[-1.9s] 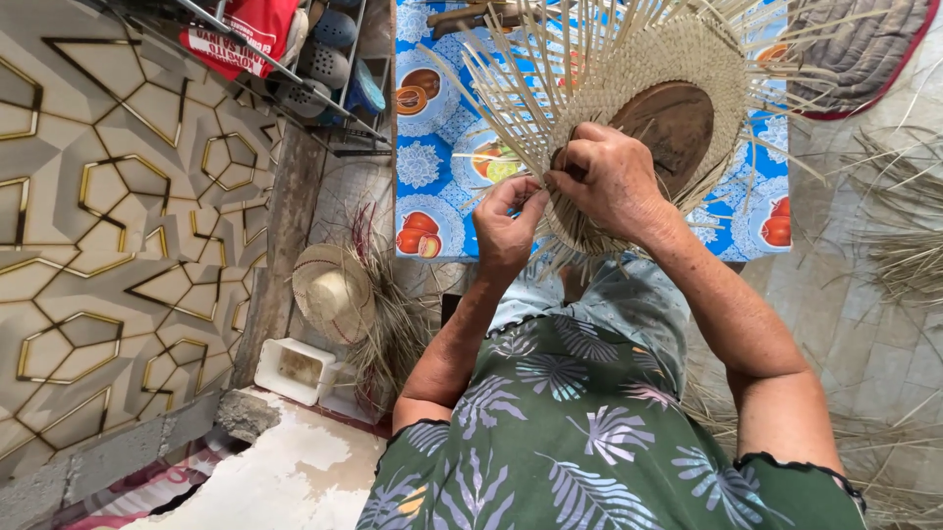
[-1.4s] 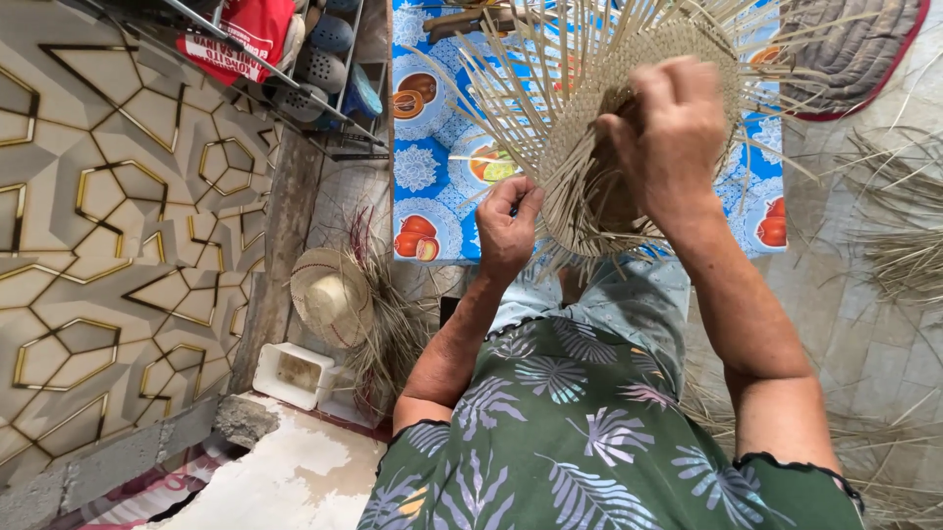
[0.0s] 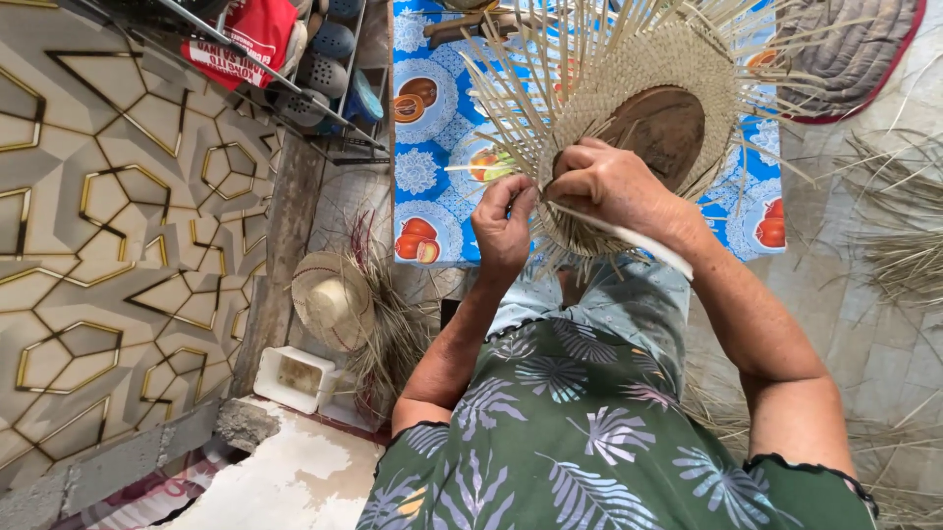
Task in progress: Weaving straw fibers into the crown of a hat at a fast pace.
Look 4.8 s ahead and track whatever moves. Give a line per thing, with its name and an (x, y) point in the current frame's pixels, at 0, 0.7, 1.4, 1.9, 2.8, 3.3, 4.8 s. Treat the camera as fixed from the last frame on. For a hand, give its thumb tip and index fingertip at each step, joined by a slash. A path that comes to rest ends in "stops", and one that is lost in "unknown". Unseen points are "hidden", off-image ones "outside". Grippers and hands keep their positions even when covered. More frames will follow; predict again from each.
right hand: (552, 203)/(557, 202) (540, 172)/(547, 164) (544, 184)/(550, 176) (548, 170)/(557, 167) (589, 110)/(624, 84) (540, 190)/(545, 179) (526, 171)/(530, 165)

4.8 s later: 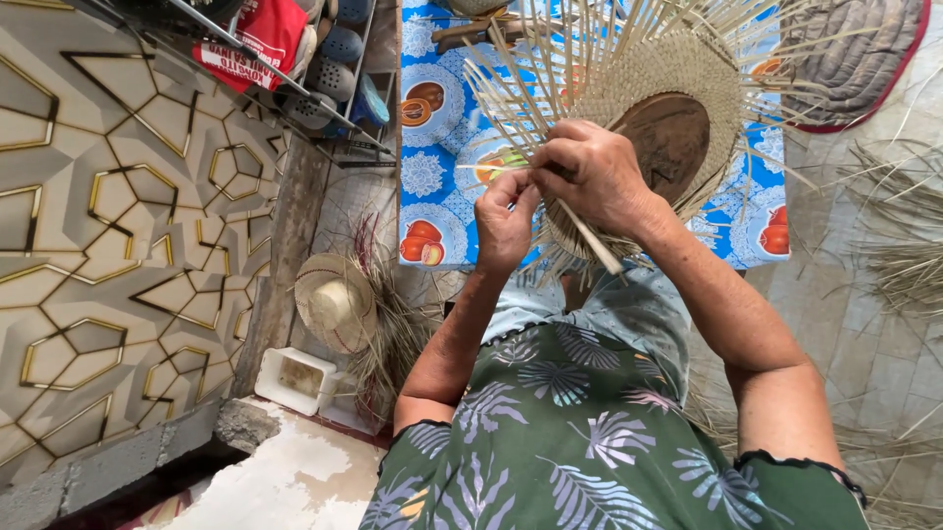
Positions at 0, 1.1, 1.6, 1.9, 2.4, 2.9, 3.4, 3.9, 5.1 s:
right hand: (533, 174)/(537, 168) (553, 170)/(568, 168) (554, 168)/(568, 163) (555, 165)/(569, 162) (551, 176)/(556, 177) (535, 177)/(544, 180) (554, 162)/(554, 158) (543, 163)/(545, 159) (559, 155)/(564, 152)

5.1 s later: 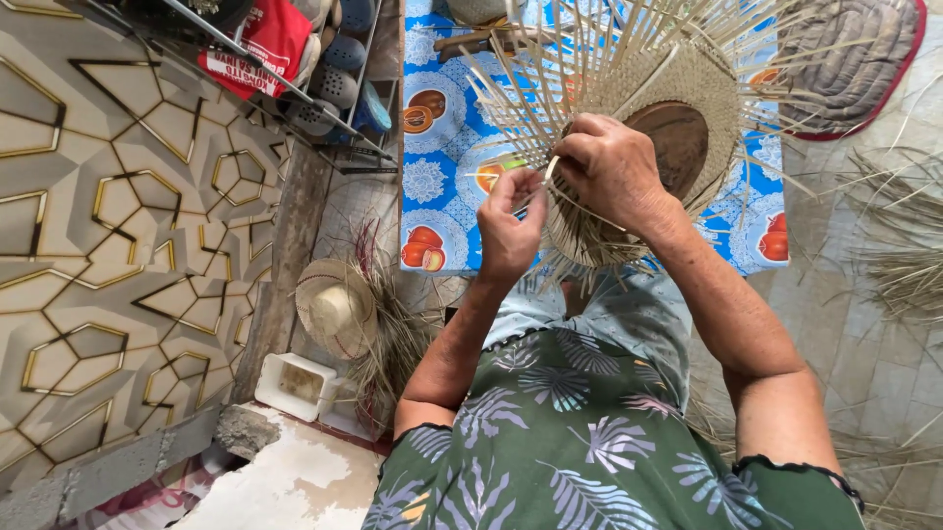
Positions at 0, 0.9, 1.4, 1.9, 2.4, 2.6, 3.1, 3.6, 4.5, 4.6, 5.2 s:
right hand: (560, 162)/(564, 159) (551, 171)/(561, 168) (553, 169)/(560, 165) (555, 168)/(564, 167) (644, 98)/(645, 89) (554, 175)/(556, 175) (547, 184)/(552, 179) (548, 184)/(554, 172) (562, 214)/(575, 210) (566, 213)/(573, 210) (539, 174)/(546, 167)

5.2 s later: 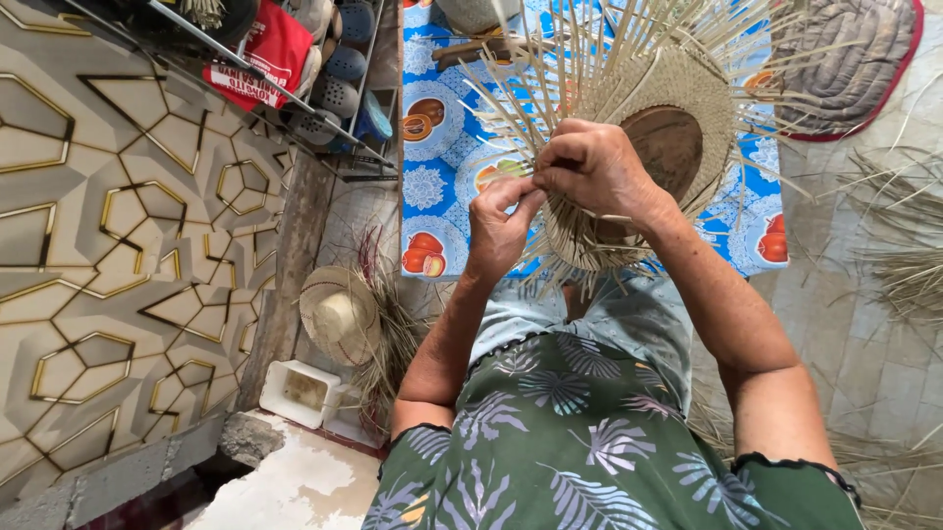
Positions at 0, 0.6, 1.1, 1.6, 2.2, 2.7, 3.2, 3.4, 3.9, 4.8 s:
left hand: (544, 192)/(549, 186) (549, 188)/(542, 186) (540, 174)/(539, 184) (538, 179)/(543, 168) (544, 183)/(540, 181) stops
right hand: (534, 177)/(541, 171) (555, 172)/(567, 165) (552, 169)/(563, 167) (555, 168)/(562, 165) (553, 165)/(562, 165) (554, 170)/(558, 172) (535, 182)/(544, 180) (531, 168)/(540, 164) (548, 164)/(550, 162) (560, 175)/(567, 171)

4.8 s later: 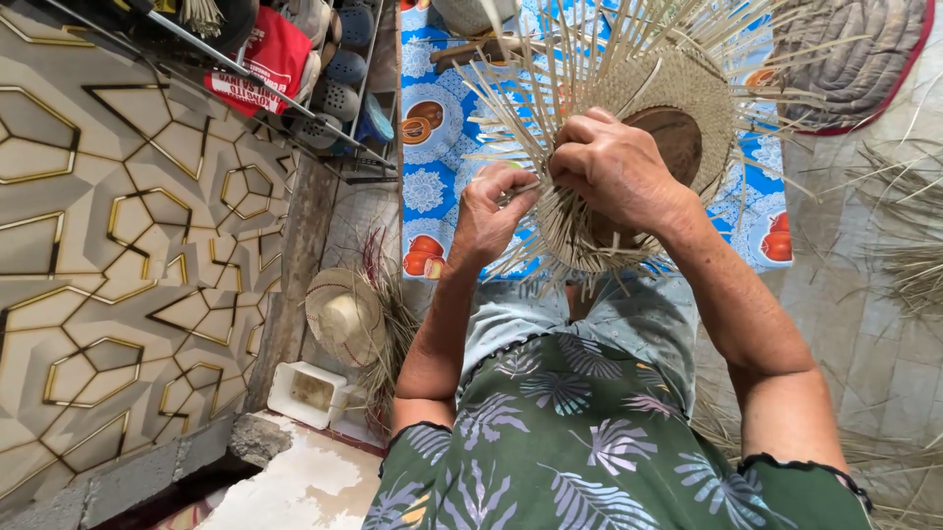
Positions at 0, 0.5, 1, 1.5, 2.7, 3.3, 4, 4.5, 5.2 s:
right hand: (556, 176)/(563, 173) (557, 176)/(566, 173) (531, 174)/(544, 174) (526, 171)/(538, 168) (526, 172)/(533, 167) (551, 177)/(556, 173) stops

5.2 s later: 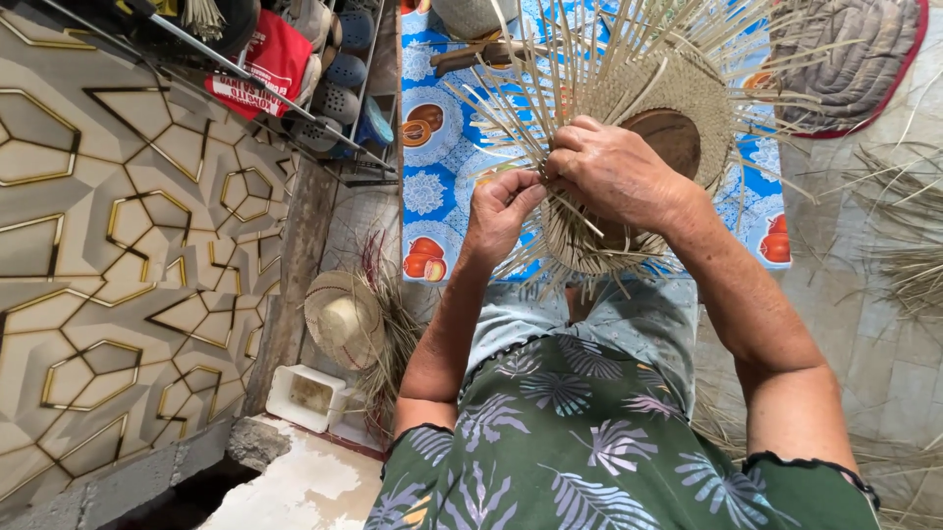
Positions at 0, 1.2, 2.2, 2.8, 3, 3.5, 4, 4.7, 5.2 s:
right hand: (553, 182)/(563, 173) (549, 180)/(566, 172) (556, 175)/(558, 173) (527, 164)/(534, 163) (540, 175)/(545, 165) (540, 175)/(543, 160) (551, 195)/(561, 189) (552, 181)/(556, 181) (548, 170)/(550, 166)

